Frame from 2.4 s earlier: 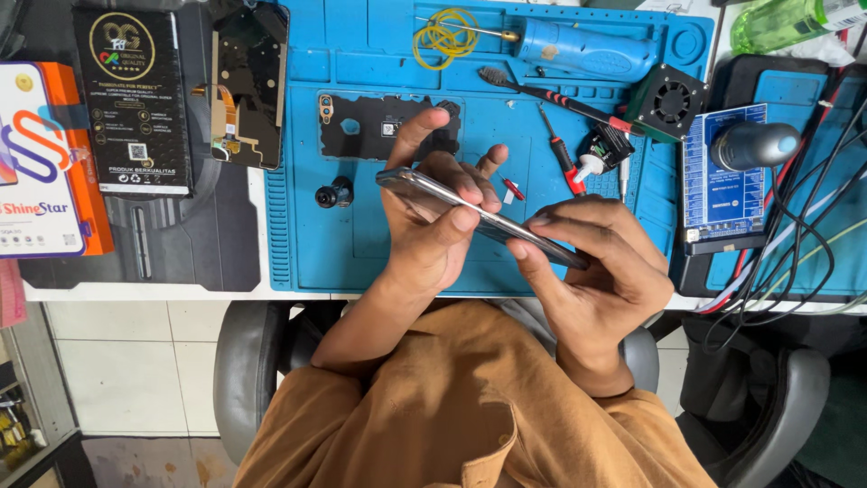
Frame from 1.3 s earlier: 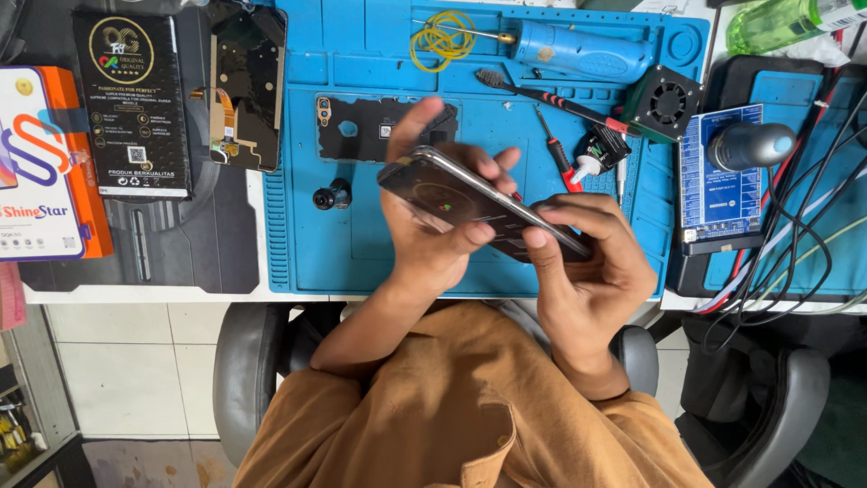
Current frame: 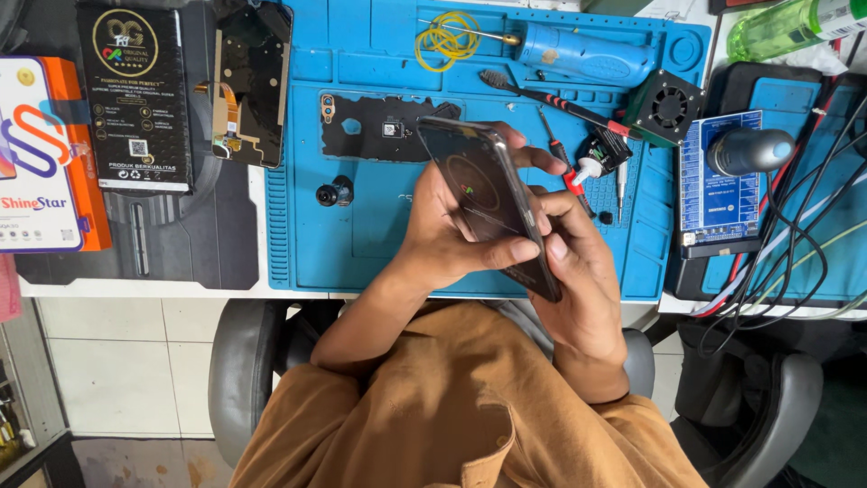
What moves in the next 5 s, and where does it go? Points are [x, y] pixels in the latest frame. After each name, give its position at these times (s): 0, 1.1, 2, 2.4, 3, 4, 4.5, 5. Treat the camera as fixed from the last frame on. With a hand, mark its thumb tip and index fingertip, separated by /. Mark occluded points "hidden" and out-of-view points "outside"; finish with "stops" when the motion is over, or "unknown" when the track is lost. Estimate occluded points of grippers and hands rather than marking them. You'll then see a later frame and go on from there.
black smartphone with printed screen film: [490, 203] [509, 230] [560, 228] [571, 233] [591, 234] [582, 231] [544, 233] [539, 219]
left hand: [528, 251]/[519, 143] [508, 193]/[510, 130] [503, 223]/[507, 151] [532, 255]/[519, 218] [582, 298]/[561, 244] [578, 283]/[559, 244] [538, 272]/[521, 235] [513, 242]/[505, 220]
right hand: [560, 242]/[530, 220] [573, 233]/[509, 210] [629, 185]/[522, 186] [642, 188]/[545, 187] [611, 257]/[570, 230] [589, 217]/[566, 214] [568, 225]/[523, 192] [560, 208]/[519, 173]

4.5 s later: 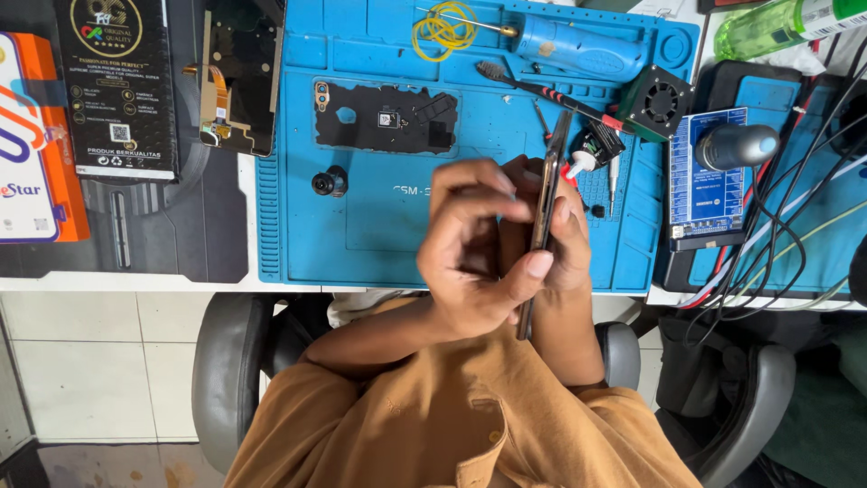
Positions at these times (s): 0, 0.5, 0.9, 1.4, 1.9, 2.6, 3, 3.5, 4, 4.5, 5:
black smartphone with printed screen film: [545, 221] [540, 207] [537, 198] [561, 210] [588, 220] [584, 219] [583, 229] [572, 232] [564, 232] [557, 237] [551, 238]
left hand: [544, 258]/[526, 222] [516, 229]/[508, 207] [516, 213]/[512, 187] [559, 244]/[540, 225] [608, 273]/[589, 234] [566, 258]/[561, 227] [544, 258]/[546, 235] [543, 251]/[536, 232] [534, 242]/[527, 231] [510, 248]/[523, 234] [521, 219]/[521, 222]
right hand: [565, 215]/[519, 182] [559, 197]/[516, 163] [559, 188]/[514, 168] [580, 204]/[536, 170] [620, 207]/[597, 200] [612, 228]/[569, 194] [604, 243]/[578, 202] [594, 240]/[572, 195] [588, 237]/[565, 195] [578, 238]/[551, 201] [567, 231]/[541, 201]

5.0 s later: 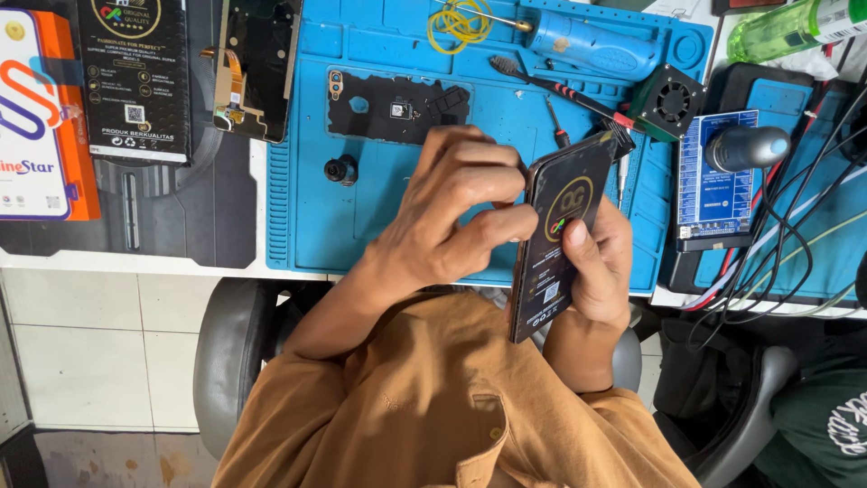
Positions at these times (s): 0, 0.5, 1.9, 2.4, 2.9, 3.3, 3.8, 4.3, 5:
black smartphone with printed screen film: [561, 233] [568, 225] [547, 196] [521, 199] [537, 225] [522, 208] stops
left hand: [532, 213]/[534, 215] [522, 226]/[519, 241] [500, 203]/[509, 149] [532, 277]/[536, 165] [529, 297]/[563, 175] [551, 283]/[515, 156] [555, 260]/[484, 144] [558, 260]/[484, 144] [560, 262]/[489, 151]
right hand: [577, 227]/[551, 198] [603, 209]/[559, 195] [621, 217]/[558, 174] [556, 258]/[569, 220] [545, 254]/[568, 242] [569, 247]/[583, 240] [571, 231]/[585, 225] stops

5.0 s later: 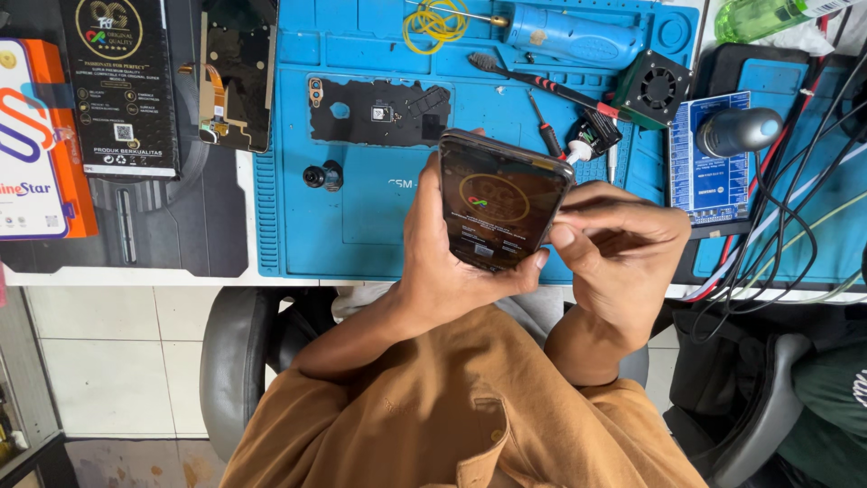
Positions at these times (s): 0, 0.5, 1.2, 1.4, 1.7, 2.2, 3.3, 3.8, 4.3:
black smartphone with printed screen film: [497, 209] [496, 210] [494, 210] [496, 209] [497, 207] [507, 188] [496, 183] [467, 182] [465, 190]
left hand: [543, 258]/[463, 150] [542, 248]/[461, 144] [542, 238]/[457, 142] [540, 233]/[455, 145] [536, 228]/[455, 148] [537, 258]/[499, 157] [515, 222]/[500, 121] [517, 223]/[479, 142] [516, 230]/[492, 148]
right hand: [551, 231]/[561, 219] [557, 227]/[566, 208] [553, 216]/[564, 201] [558, 208]/[565, 200] [559, 201]/[555, 200] [561, 196]/[549, 199] [618, 178]/[606, 176] [513, 239]/[542, 220] [514, 237]/[541, 222]

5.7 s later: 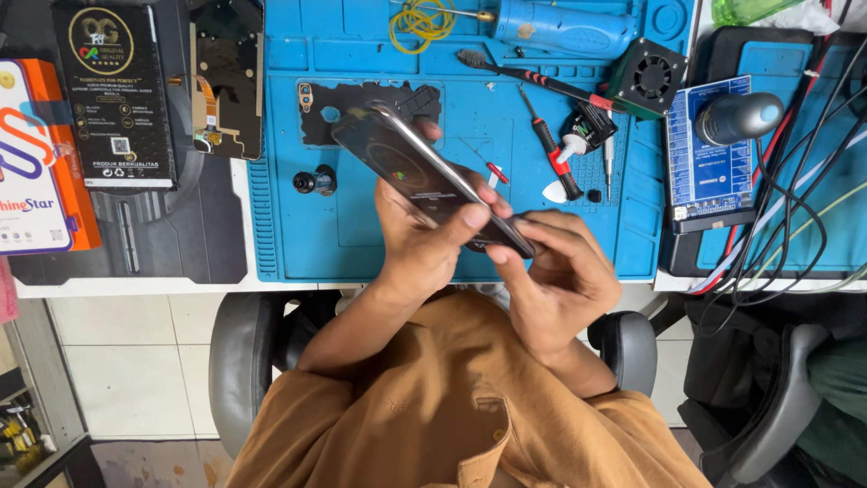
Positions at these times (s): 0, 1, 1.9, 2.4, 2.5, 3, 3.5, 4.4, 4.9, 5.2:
black smartphone with printed screen film: [431, 180] [472, 161] [443, 187] [448, 210] [445, 209] [442, 211] [449, 180] [440, 190] [435, 192] [446, 209]
left hand: [481, 206]/[439, 128] [448, 237]/[481, 106] [462, 217]/[390, 120] [484, 243]/[412, 160] [492, 248]/[418, 165] [494, 253]/[417, 172] [495, 203]/[413, 153] [499, 209]/[438, 155] [461, 218]/[425, 127] [436, 243]/[437, 111]
right hand: [500, 241]/[523, 223] [550, 206]/[540, 186] [547, 236]/[560, 225] [521, 258]/[553, 222] [514, 250]/[543, 224] [505, 246]/[530, 240] [523, 207]/[529, 185] [512, 214]/[516, 203] [485, 248]/[516, 218] [482, 260]/[519, 258]

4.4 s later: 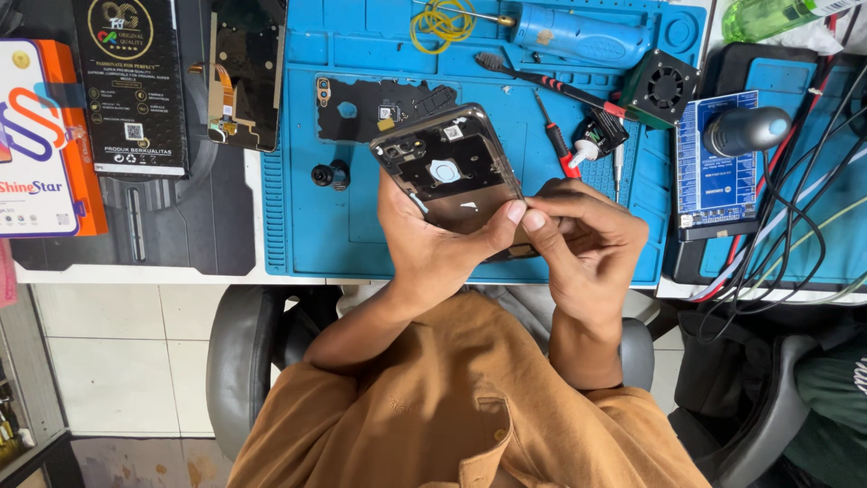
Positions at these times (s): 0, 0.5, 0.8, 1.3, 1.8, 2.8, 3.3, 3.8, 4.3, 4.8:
black smartphone with printed screen film: [458, 186] [455, 187] [467, 204] [484, 194] [467, 157] [484, 187] [484, 185] [462, 172] [462, 167] [458, 159]
left hand: [517, 206]/[459, 151] [483, 213]/[448, 123] [459, 236]/[462, 106] [462, 238]/[482, 65] [483, 173]/[481, 106] [526, 231]/[513, 118] [524, 219]/[501, 122] [510, 201]/[483, 96] [514, 194]/[480, 89] [509, 176]/[488, 108]
right hand: [527, 213]/[531, 202] [501, 245]/[534, 215] [499, 256]/[537, 255] [543, 248]/[557, 260] [492, 277]/[556, 231] [533, 236]/[531, 214] [531, 227]/[529, 207] [515, 244]/[508, 219] [521, 255]/[513, 207] [523, 248]/[520, 200]

